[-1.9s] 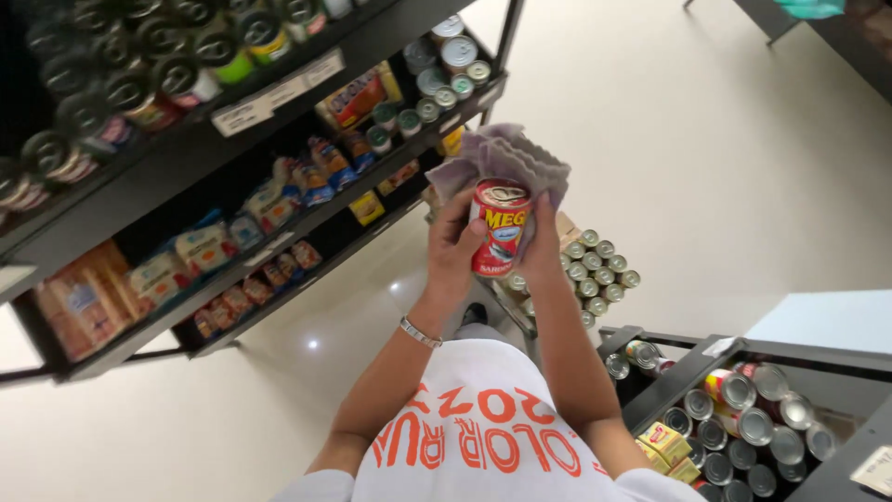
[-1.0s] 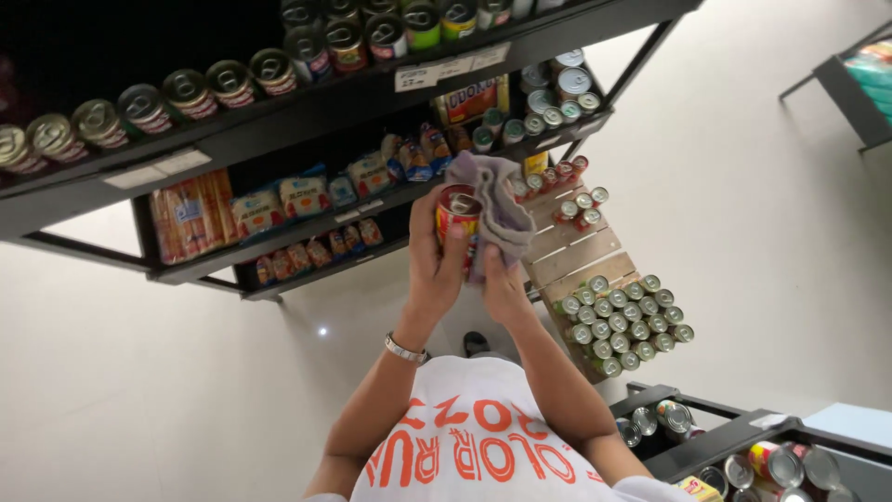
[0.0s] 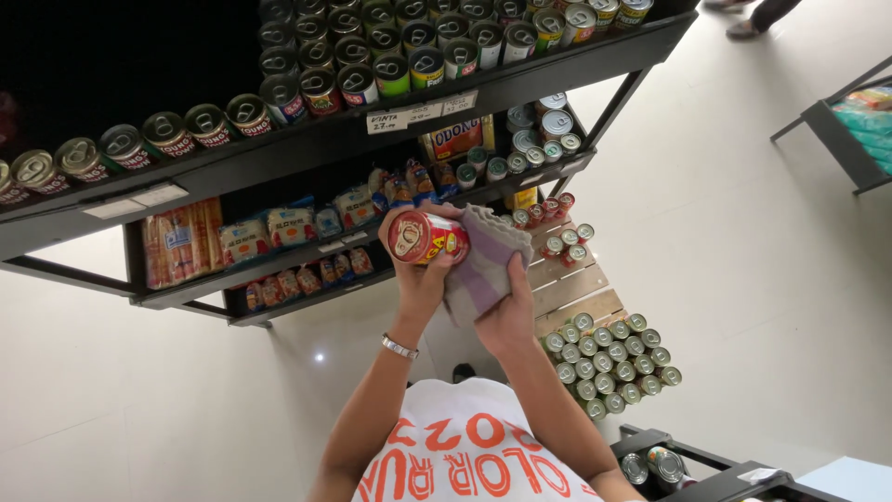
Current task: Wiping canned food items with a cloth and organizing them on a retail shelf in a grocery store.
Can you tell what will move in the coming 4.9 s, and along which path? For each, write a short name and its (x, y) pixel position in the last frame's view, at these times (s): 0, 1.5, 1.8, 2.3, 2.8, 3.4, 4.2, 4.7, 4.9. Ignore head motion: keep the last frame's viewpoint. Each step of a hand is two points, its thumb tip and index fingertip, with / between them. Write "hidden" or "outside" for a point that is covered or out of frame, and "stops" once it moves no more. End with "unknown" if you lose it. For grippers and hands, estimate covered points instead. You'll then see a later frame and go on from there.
red Mega sardines can: (428, 238) (433, 321) (308, 316) (362, 354) (428, 329) (408, 360) (270, 296) (289, 271) (307, 271)
purple and grey striped cloth: (485, 261) (440, 264) (376, 289) (393, 312) (439, 282) (383, 299) (322, 225) (356, 265) (377, 261)
left hand: (467, 249)/(410, 202) (420, 292)/(421, 282) (289, 335)/(300, 288) (403, 351)/(337, 340) (431, 349)/(407, 309) (406, 376)/(394, 356) (247, 304)/(217, 290) (322, 267)/(233, 266) (344, 268)/(245, 267)
right hand: (527, 251)/(491, 239) (454, 253)/(450, 274) (399, 327)/(369, 292) (391, 343)/(385, 327) (462, 288)/(441, 280) (405, 291)/(379, 293) (350, 180)/(305, 195) (384, 253)/(348, 252) (411, 220)/(367, 231)

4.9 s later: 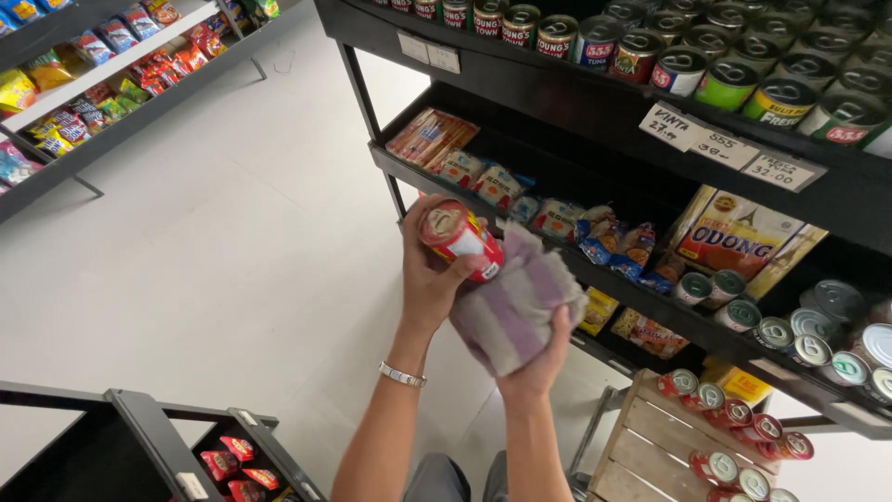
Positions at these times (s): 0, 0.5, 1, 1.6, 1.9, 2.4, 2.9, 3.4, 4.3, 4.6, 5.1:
red Mega sardines can: (461, 240) (528, 282) (382, 233) (185, 145) (190, 105) (191, 62) outside outside (439, 133) (442, 169) (440, 175)
purple and grey striped cloth: (516, 304) (569, 277) (469, 227) (303, 170) (278, 117) (252, 95) (281, 66) (327, 64) (345, 132) stops
left hand: (483, 264)/(436, 197) (533, 312)/(519, 242) (408, 255)/(397, 208) (215, 160)/(222, 147) (198, 104)/(225, 103) (202, 69)/(212, 57) outside outside (430, 148)/(458, 124) (427, 174)/(445, 185) (424, 178)/(446, 191)
right hand: (576, 304)/(537, 278) (566, 256)/(549, 264) (467, 221)/(454, 233) (295, 188)/(304, 179) (277, 118)/(278, 137) (268, 100)/(270, 112) (271, 57)/(282, 55) (326, 50)/(345, 52) (340, 124)/(351, 133) (345, 130)/(354, 140) (345, 121)/(356, 134)

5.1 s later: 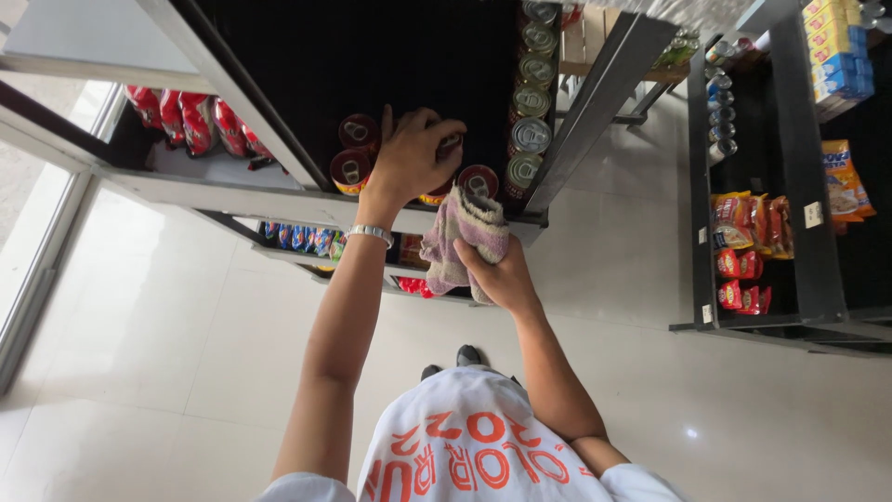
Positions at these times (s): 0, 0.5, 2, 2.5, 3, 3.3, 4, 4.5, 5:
red Mega sardines can: (447, 144) (457, 141) (545, 101) hidden hidden hidden hidden hidden hidden
purple and grey striped cloth: (464, 237) (471, 242) outside outside outside outside outside outside outside
left hand: (462, 150)/(463, 128) (475, 149)/(474, 147) outside/(876, 143) outside/(889, 33) outside outside outside outside outside
right hand: (452, 247)/(455, 238) (462, 253)/(467, 237) (872, 166)/(884, 143) (880, 85)/outside outside outside outside outside outside

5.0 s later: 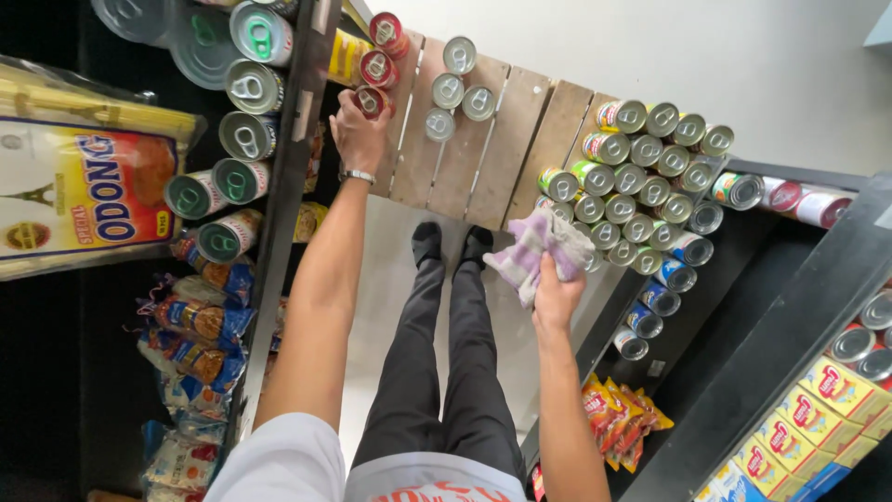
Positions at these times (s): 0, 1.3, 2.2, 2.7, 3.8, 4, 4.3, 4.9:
red Mega sardines can: (369, 103) (422, 382) outside outside outside outside outside outside
purple and grey striped cloth: (541, 251) (463, 481) (440, 453) outside outside outside outside outside
left hand: (389, 109)/(356, 95) outside/(438, 409) outside outside outside outside outside unknown
right hand: (548, 257)/(555, 250) outside/(518, 423) outside/(458, 450) outside outside outside outside outside

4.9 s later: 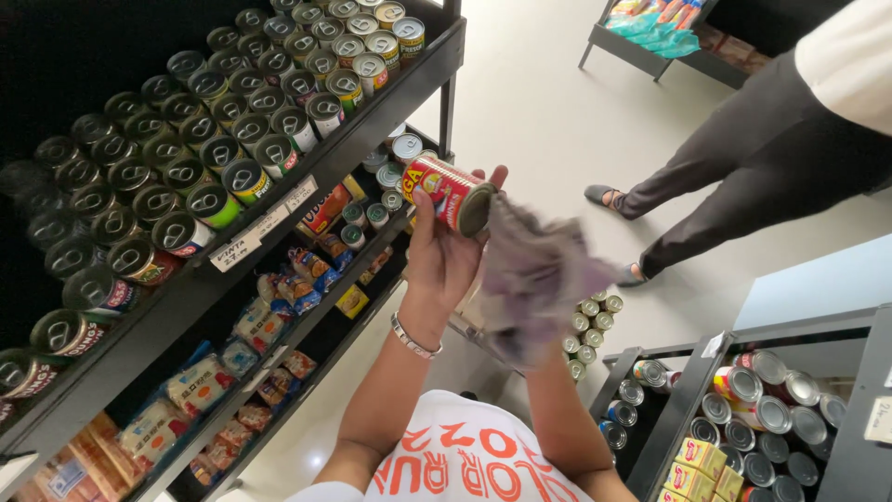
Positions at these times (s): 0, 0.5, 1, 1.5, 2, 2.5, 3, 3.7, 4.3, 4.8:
red Mega sardines can: (449, 194) (411, 215) (232, 416) outside outside outside outside outside outside outside
purple and grey striped cloth: (537, 279) (483, 319) (314, 355) outside outside outside outside outside outside outside
left hand: (417, 189)/(466, 172) (392, 221)/(417, 197) (260, 448)/(215, 380) outside outside outside outside outside outside outside
right hand: (509, 288)/(544, 243) (484, 317)/(486, 284) (321, 356)/(306, 351) outside outside outside outside outside outside outside

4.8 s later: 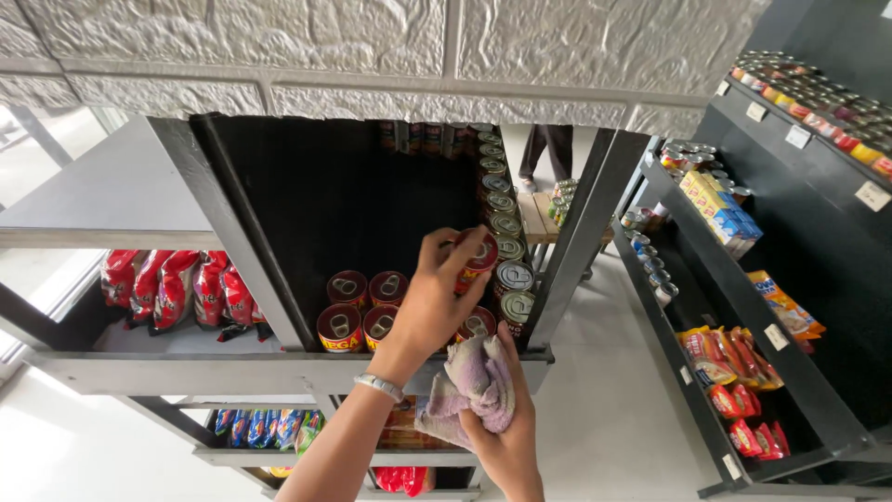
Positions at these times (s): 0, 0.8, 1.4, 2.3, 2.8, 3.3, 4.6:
red Mega sardines can: (474, 259) (484, 282) (497, 325) hidden hidden hidden hidden
purple and grey striped cloth: (471, 388) (480, 379) (586, 433) outside (816, 349) (772, 220) (669, 101)
left hand: (482, 279)/(481, 230) (494, 279)/(471, 267) (527, 365)/(534, 337) outside (826, 318)/(798, 310) (806, 230)/(779, 227) (649, 91)/(652, 91)
right hand: (464, 410)/(497, 339) (477, 397)/(511, 328) (596, 443)/(601, 421) outside (832, 352)/(824, 337) (806, 214)/(783, 216) (675, 93)/(677, 86)

